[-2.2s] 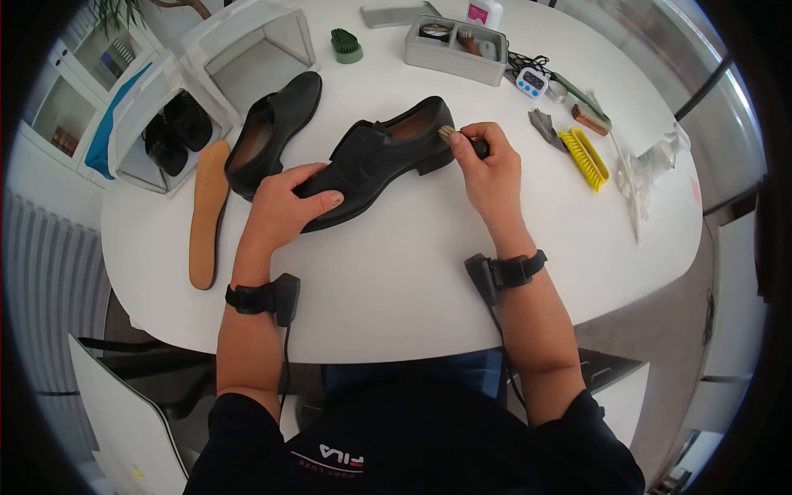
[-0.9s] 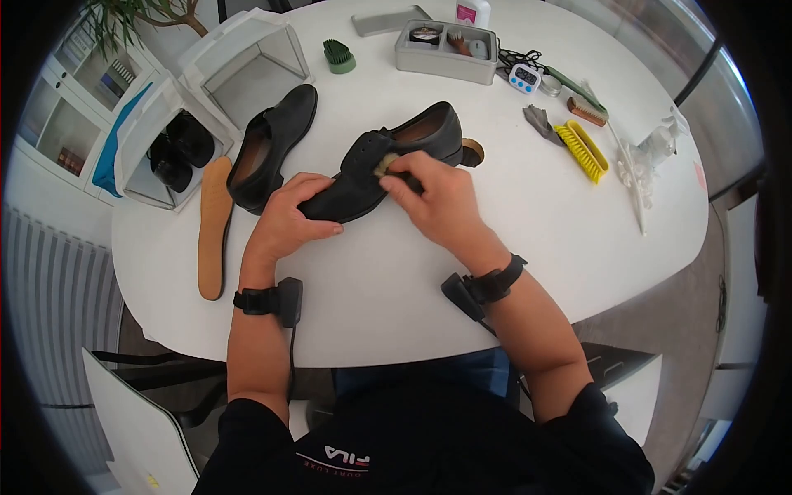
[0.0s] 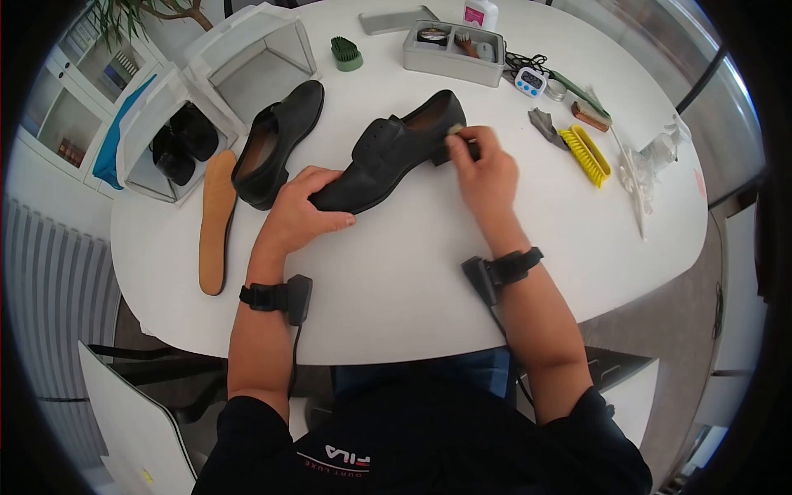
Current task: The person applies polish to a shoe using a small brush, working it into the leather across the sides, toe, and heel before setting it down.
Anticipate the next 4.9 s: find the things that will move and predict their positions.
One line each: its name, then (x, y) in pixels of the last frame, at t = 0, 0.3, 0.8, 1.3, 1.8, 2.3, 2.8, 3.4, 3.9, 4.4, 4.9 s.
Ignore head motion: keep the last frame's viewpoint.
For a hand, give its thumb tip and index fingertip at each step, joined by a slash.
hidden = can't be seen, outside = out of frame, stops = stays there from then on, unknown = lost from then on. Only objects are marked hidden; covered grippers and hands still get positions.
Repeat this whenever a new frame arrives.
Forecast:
black leather shoe: (389, 153) (389, 146) (391, 146) (390, 146) (413, 146) (408, 151) (402, 159) (394, 163) (395, 175) (366, 179) (370, 179)
small black-handled polish brush: (464, 139) (410, 167) (419, 168) (410, 164) (394, 175) (396, 184) (406, 186) (427, 167) (478, 153) (400, 206) (379, 214)
left hand: (351, 224)/(343, 178) (346, 220)/(340, 180) (345, 221)/(340, 182) (358, 223)/(350, 183) (371, 227)/(362, 181) (369, 224)/(359, 174) (360, 225)/(352, 177) (350, 223)/(348, 174) (326, 183)/(308, 154) (334, 178)/(343, 168) (327, 182)/(350, 165)
right hand: (450, 138)/(462, 135) (407, 170)/(419, 159) (409, 172)/(421, 162) (398, 172)/(409, 163) (393, 175)/(402, 165) (389, 190)/(399, 178) (399, 189)/(410, 178) (413, 171)/(426, 162) (465, 158)/(469, 159) (390, 213)/(396, 204) (374, 221)/(379, 205)

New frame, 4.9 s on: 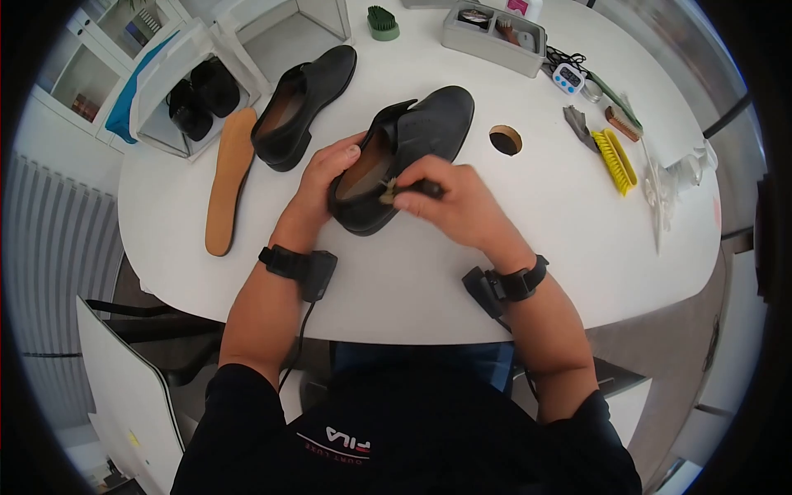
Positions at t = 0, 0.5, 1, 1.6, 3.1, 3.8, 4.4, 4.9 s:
black leather shoe: (401, 151) (397, 155) (404, 141) (407, 137) (423, 135) (424, 130) (418, 130) (416, 129)
small black-handled polish brush: (408, 188) (433, 164) (443, 156) (468, 138) (428, 162) (469, 143) (498, 134) (505, 131)
left hand: (356, 148)/(380, 134) (347, 145)/(358, 132) (372, 180)/(360, 121) (384, 169)/(368, 129) (387, 205)/(380, 137) (389, 172)/(390, 138) (389, 174)/(383, 153) (385, 170)/(382, 150)
right hand: (403, 195)/(409, 178) (420, 171)/(431, 163) (426, 167)/(438, 156) (452, 143)/(463, 136) (415, 169)/(425, 159) (461, 142)/(473, 136) (479, 134)/(492, 131) (493, 128)/(505, 128)

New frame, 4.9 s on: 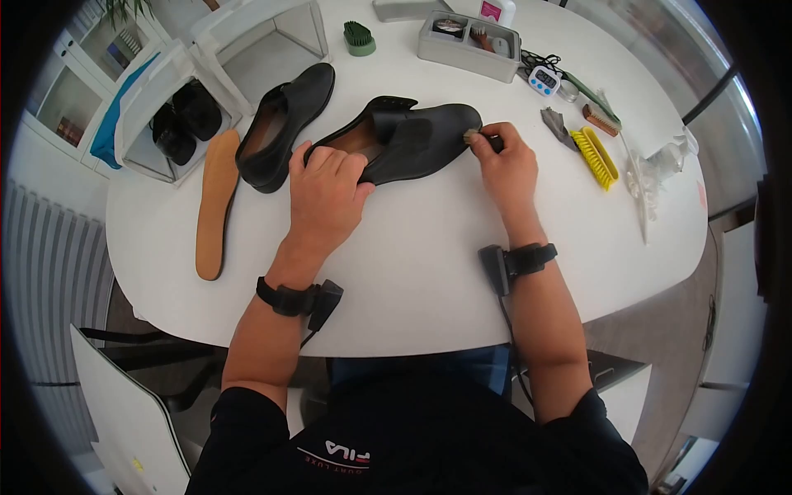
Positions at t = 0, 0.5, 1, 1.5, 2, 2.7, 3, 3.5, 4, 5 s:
small black-handled polish brush: (484, 139) (487, 140) (502, 135) (497, 138) (487, 139) (468, 149) (455, 154) (470, 140) (450, 152) (471, 138)
left hand: (369, 186)/(364, 167) (369, 187)/(362, 167) (364, 191)/(357, 176) (360, 189)/(355, 176) (357, 193)/(347, 180) (356, 187)/(350, 167) (385, 159)/(359, 136) (406, 178)/(376, 171) (413, 184)/(393, 179) (400, 181)/(376, 185)
right hand: (472, 137)/(484, 136) (472, 141)/(482, 139) (490, 130)/(498, 131) (488, 135)/(496, 137) (478, 136)/(487, 139) (458, 147)/(468, 143) (444, 152)/(455, 150) (460, 134)/(468, 135) (442, 153)/(447, 155) (457, 138)/(467, 136)

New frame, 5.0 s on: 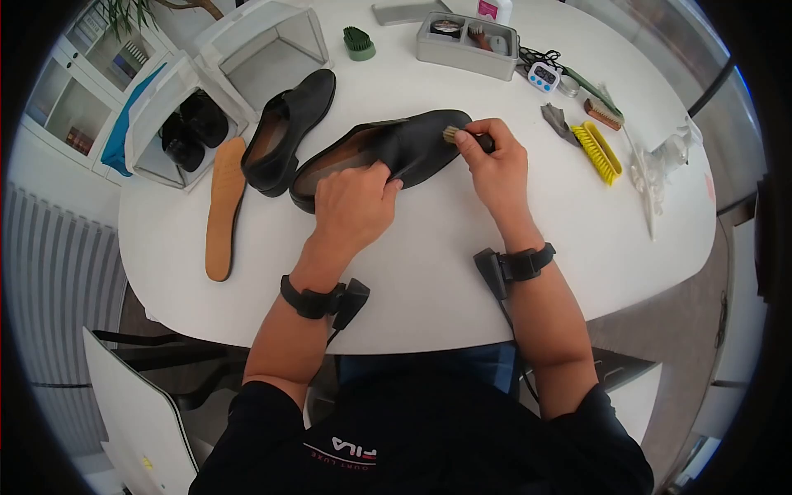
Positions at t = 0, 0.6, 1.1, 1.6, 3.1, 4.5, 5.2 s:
small black-handled polish brush: (467, 137) (431, 186) (431, 175) (443, 148) (459, 142) (499, 137) (472, 135)
left hand: (398, 182)/(375, 186) (395, 167)/(398, 174) (404, 161)/(406, 170) (408, 183)/(411, 169) (422, 184)/(417, 181) (394, 191)/(396, 178) (404, 156)/(400, 148)
right hand: (453, 138)/(463, 135) (417, 192)/(428, 186) (422, 177)/(434, 171) (429, 149)/(442, 141) (448, 141)/(460, 135) (489, 126)/(491, 135) (456, 135)/(469, 133)

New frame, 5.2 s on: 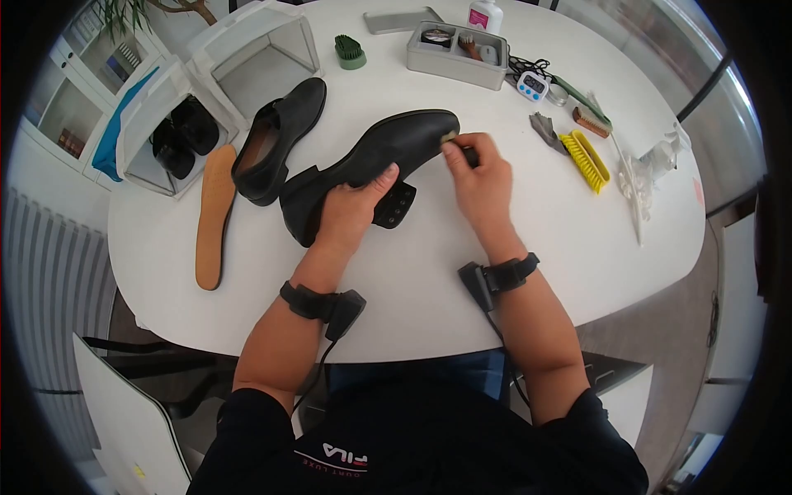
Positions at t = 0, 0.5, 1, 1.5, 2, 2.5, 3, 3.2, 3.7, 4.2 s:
small black-handled polish brush: (460, 146) (402, 176) (413, 175) (443, 154) (417, 170) (387, 197) (388, 198) (403, 204) (441, 160) (461, 154)
left hand: (393, 167)/(389, 158) (360, 144)/(372, 155) (369, 150)/(380, 158) (365, 149)/(376, 158) (360, 146)/(391, 165) (362, 150)/(396, 173) (358, 151)/(400, 170) (356, 145)/(401, 166) (396, 174)/(403, 168) (389, 175)/(393, 167)
right hand: (445, 145)/(457, 144) (389, 188)/(401, 175) (406, 177)/(417, 169) (431, 151)/(443, 144) (403, 175)/(416, 169) (377, 196)/(385, 187) (374, 199)/(384, 192) (397, 208)/(403, 197) (429, 159)/(442, 151) (449, 154)/(459, 150)

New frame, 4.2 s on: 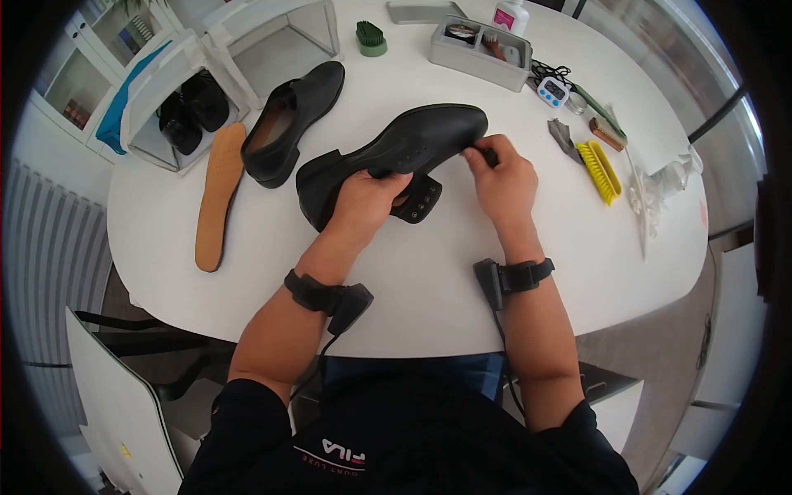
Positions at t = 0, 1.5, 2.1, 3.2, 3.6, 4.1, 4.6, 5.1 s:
black leather shoe: (389, 156) (385, 184) (382, 186) (387, 147) (388, 145) (388, 144) (385, 148) (384, 150)
small black-handled polish brush: (481, 152) (397, 194) (391, 181) (438, 155) (432, 158) (468, 146) (451, 149) (496, 136)
left hand: (407, 166)/(411, 159) (448, 206)/(450, 208) (443, 213)/(436, 209) (381, 134)/(389, 146) (385, 137)/(393, 147) (385, 137)/(387, 143) (390, 139)/(404, 148) (395, 140)/(406, 154)
right hand: (469, 151)/(480, 148) (391, 196)/(404, 185) (384, 183)/(398, 179) (425, 159)/(437, 152) (419, 166)/(430, 156) (456, 144)/(469, 139) (437, 152)/(449, 142) (485, 133)/(495, 132)

